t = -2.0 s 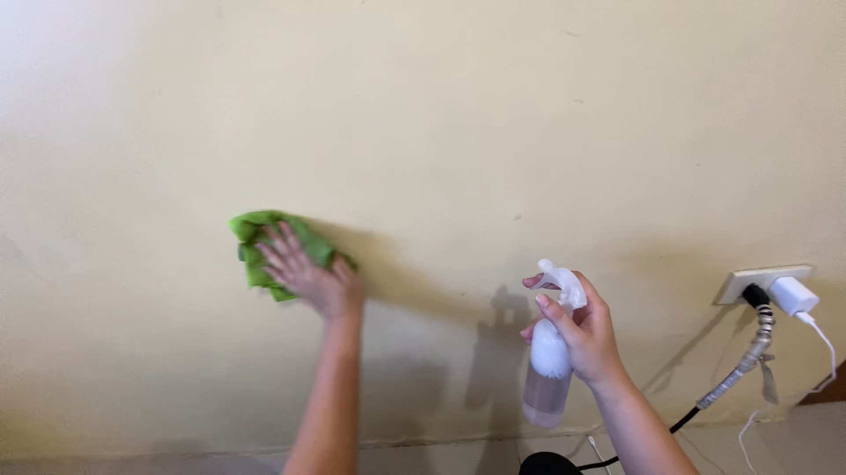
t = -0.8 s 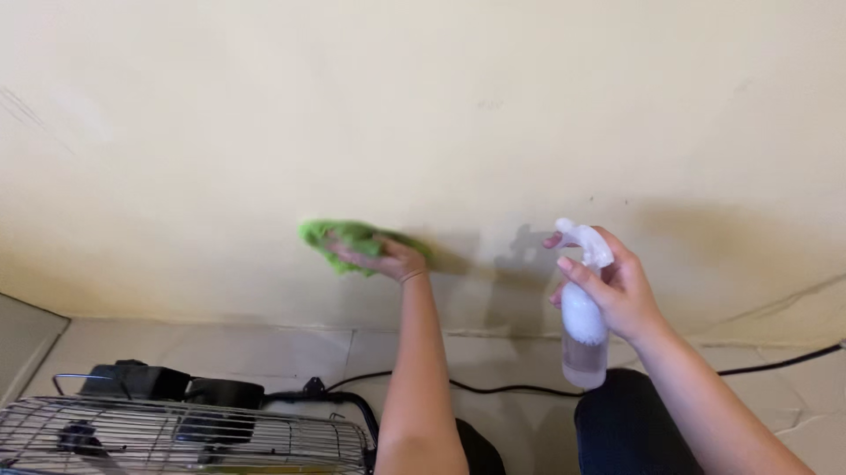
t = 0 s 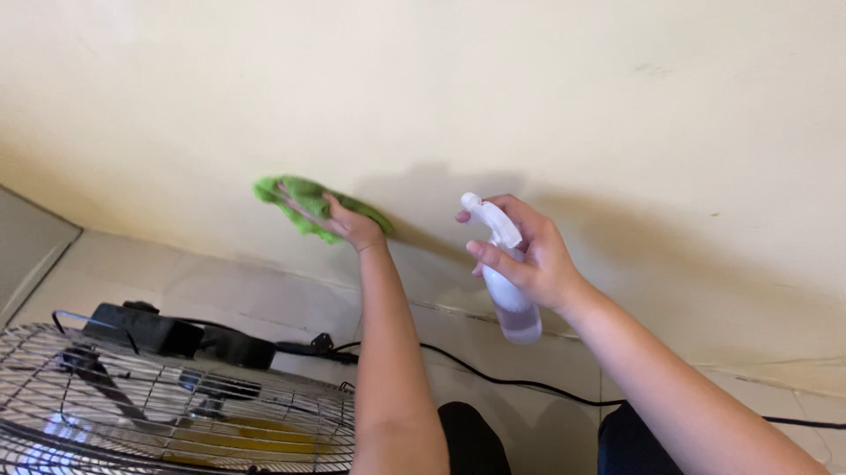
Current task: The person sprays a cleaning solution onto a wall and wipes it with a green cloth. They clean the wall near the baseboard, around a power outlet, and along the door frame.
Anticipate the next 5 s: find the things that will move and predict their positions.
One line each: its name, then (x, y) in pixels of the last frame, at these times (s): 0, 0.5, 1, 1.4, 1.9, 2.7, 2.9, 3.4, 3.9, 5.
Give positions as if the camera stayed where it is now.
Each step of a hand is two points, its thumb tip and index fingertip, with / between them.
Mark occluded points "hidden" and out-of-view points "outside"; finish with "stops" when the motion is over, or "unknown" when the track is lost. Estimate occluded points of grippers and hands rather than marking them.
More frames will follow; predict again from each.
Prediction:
green cloth: (315, 206) (401, 284) (383, 153) (424, 143) (688, 157) (685, 258) (592, 213) (599, 229) (595, 307) (488, 293)
translucent spray bottle: (505, 274) (548, 306) (628, 319) (647, 317) (776, 371) (809, 403) (790, 384) (737, 351) (832, 447) (553, 303)
left hand: (328, 197)/(289, 199) (379, 275)/(392, 261) (453, 169)/(404, 134) (492, 174)/(467, 124) (696, 228)/(765, 180) (649, 283)/(679, 279) (571, 241)/(609, 222) (584, 252)/(628, 241) (571, 324)/(591, 321) (464, 277)/(487, 275)
right hand: (477, 250)/(471, 216) (512, 282)/(503, 247) (609, 275)/(610, 257) (621, 320)/(639, 306) (762, 327)/(779, 326) (808, 351)/(823, 339) (786, 331)/(798, 312) (722, 302)/(737, 282) (814, 391)/(833, 373) (517, 275)/(546, 247)

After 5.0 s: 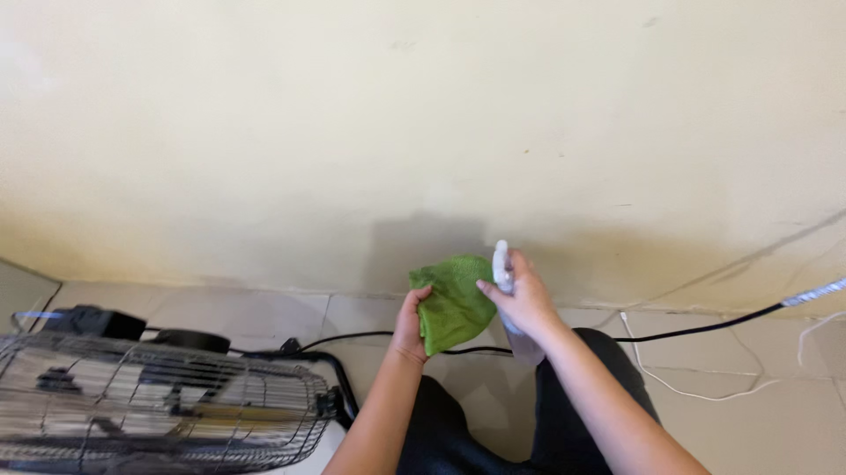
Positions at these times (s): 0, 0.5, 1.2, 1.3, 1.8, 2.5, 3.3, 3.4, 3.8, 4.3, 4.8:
green cloth: (452, 303) (449, 284) (387, 271) (328, 249) (330, 189) (331, 254) (400, 263) (364, 266) (414, 270) (428, 275) (392, 318)
translucent spray bottle: (514, 306) (487, 303) (495, 300) (507, 297) (540, 298) (574, 305) (569, 305) (571, 308) (554, 318) (526, 329) (459, 314)
left hand: (427, 290)/(450, 285) (433, 266)/(439, 257) (381, 273)/(351, 262) (346, 255)/(299, 254) (365, 193)/(321, 191) (338, 256)/(331, 256) (402, 262)/(398, 272) (361, 264)/(363, 271) (410, 271)/(397, 271) (418, 270)/(413, 259) (388, 306)/(387, 300)
right hand: (478, 283)/(502, 253) (466, 279)/(469, 254) (464, 277)/(467, 244) (477, 279)/(477, 248) (514, 273)/(515, 241) (548, 281)/(548, 249) (545, 279)/(545, 245) (546, 280)/(547, 247) (530, 293)/(530, 261) (498, 304)/(513, 278) (418, 298)/(430, 270)

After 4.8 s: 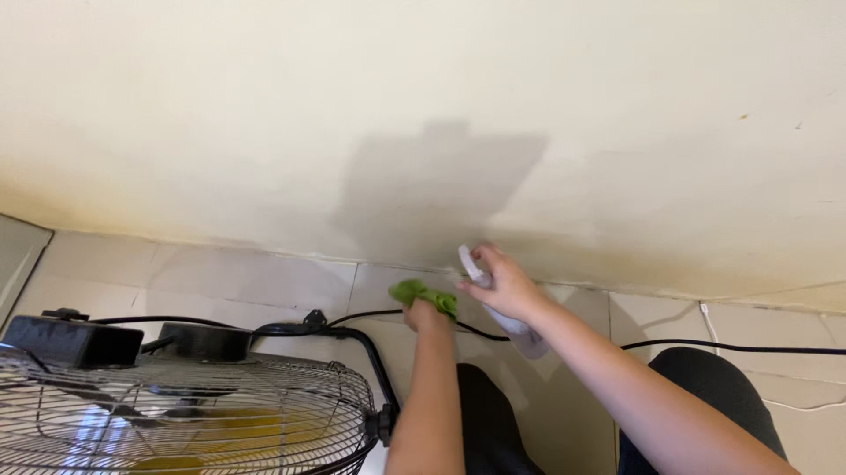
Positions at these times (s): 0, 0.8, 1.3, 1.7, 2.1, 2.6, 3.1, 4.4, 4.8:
green cloth: (424, 296) (433, 256) (441, 258) (470, 251) (443, 264) (457, 272) (590, 277) (495, 245) (540, 207)
translucent spray bottle: (504, 305) (504, 305) (552, 305) (563, 299) (556, 305) (587, 307) (649, 310) (800, 329) (818, 344)
left hand: (422, 284)/(420, 277) (429, 259)/(416, 256) (427, 250)/(420, 254) (460, 245)/(446, 248) (423, 260)/(421, 260) (445, 264)/(440, 261) (589, 274)/(571, 261) (489, 253)/(468, 245) (557, 221)/(535, 213)
right hand: (461, 284)/(474, 255) (466, 294)/(483, 274) (515, 280)/(534, 263) (526, 273)/(543, 254) (519, 278)/(536, 258) (557, 273)/(571, 258) (637, 264)/(657, 253) (836, 276)/outside (836, 291)/outside

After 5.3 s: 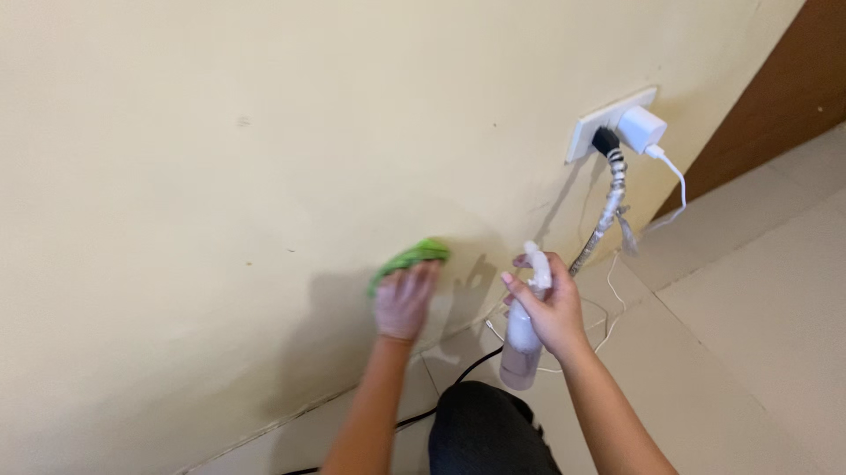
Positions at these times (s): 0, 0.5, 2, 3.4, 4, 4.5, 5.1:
green cloth: (411, 260) (215, 202) (451, 251) outside outside outside hidden
translucent spray bottle: (525, 321) (495, 305) (564, 324) (771, 58) outside outside outside
left hand: (416, 278)/(429, 258) (278, 211)/(229, 178) (462, 276)/(484, 255) outside outside outside unknown
right hand: (507, 277)/(522, 262) (478, 265)/(489, 246) (559, 271)/(565, 253) outside outside outside unknown

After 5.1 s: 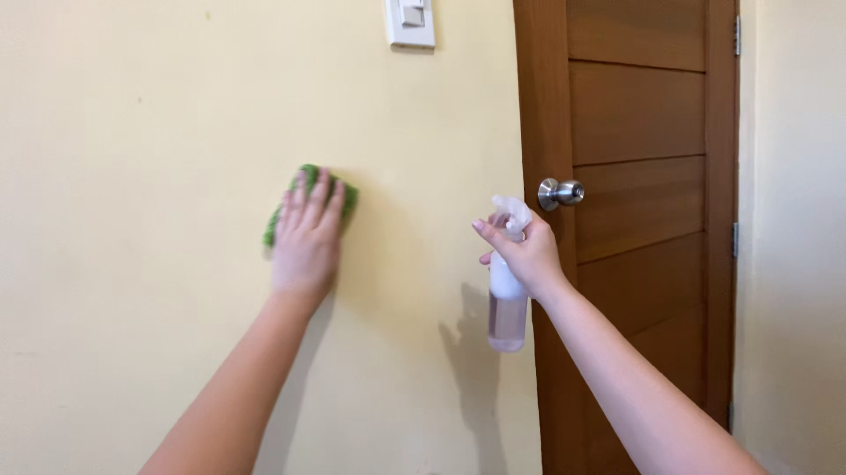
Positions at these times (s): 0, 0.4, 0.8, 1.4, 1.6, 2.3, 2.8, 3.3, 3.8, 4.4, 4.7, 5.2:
green cloth: (311, 202) (403, 137) (475, 152) (476, 316) (452, 152) (425, 305) (414, 375) (345, 294) (459, 365) (396, 360) (467, 439) (416, 401)
translucent spray bottle: (508, 276) (533, 270) (562, 335) (606, 352) (601, 332) (568, 333) (514, 345) (547, 470) outside outside outside outside
left hand: (329, 227)/(336, 183) (419, 158)/(428, 125) (489, 167)/(507, 144) (488, 342)/(502, 323) (463, 172)/(481, 149) (440, 331)/(449, 315) (421, 414)/(442, 380) (358, 323)/(362, 277) (476, 398)/(489, 367) (409, 391)/(418, 355) outside/(496, 450) (439, 436)/(447, 412)
right hand: (477, 224)/(489, 224) (505, 212)/(513, 205) (529, 280)/(533, 273) (565, 289)/(557, 278) (570, 268)/(563, 257) (538, 274)/(530, 263) (497, 287)/(489, 284) (519, 411)/(510, 398) outside outside outside outside

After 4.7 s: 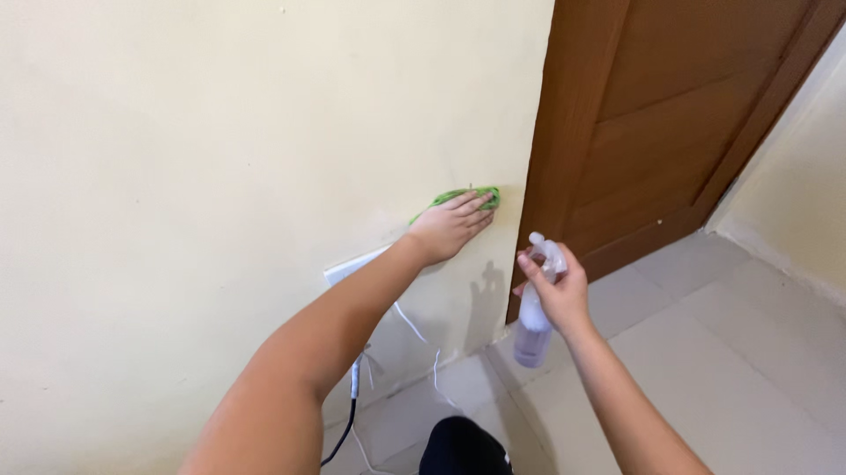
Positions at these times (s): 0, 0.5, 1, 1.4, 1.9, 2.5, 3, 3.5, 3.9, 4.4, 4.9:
green cloth: (463, 199) (411, 152) (400, 142) (496, 195) (388, 213) (319, 253) (301, 325) (442, 334) (531, 307) (535, 327) (530, 296)
translucent spray bottle: (535, 305) (540, 314) (557, 321) (559, 335) (535, 337) (511, 340) (458, 337) (483, 332) (551, 339) (523, 341) (486, 317)
left hand: (470, 234)/(491, 213) (432, 192)/(445, 169) (416, 177)/(428, 147) (507, 228)/(520, 209) (402, 248)/(419, 232) (335, 283)/(353, 265) (291, 320)/(302, 281) (428, 319)/(439, 295) (534, 374)/(516, 319) (530, 369)/(514, 326) (503, 331)/(482, 302)
right hand: (522, 259)/(528, 247) (527, 268)/(531, 260) (549, 271)/(553, 261) (552, 285)/(554, 269) (526, 292)/(529, 277) (500, 293)/(501, 279) (430, 314)/(434, 275) (452, 305)/(460, 275) (545, 296)/(568, 283) (547, 313)/(541, 303) (533, 284)/(538, 271)

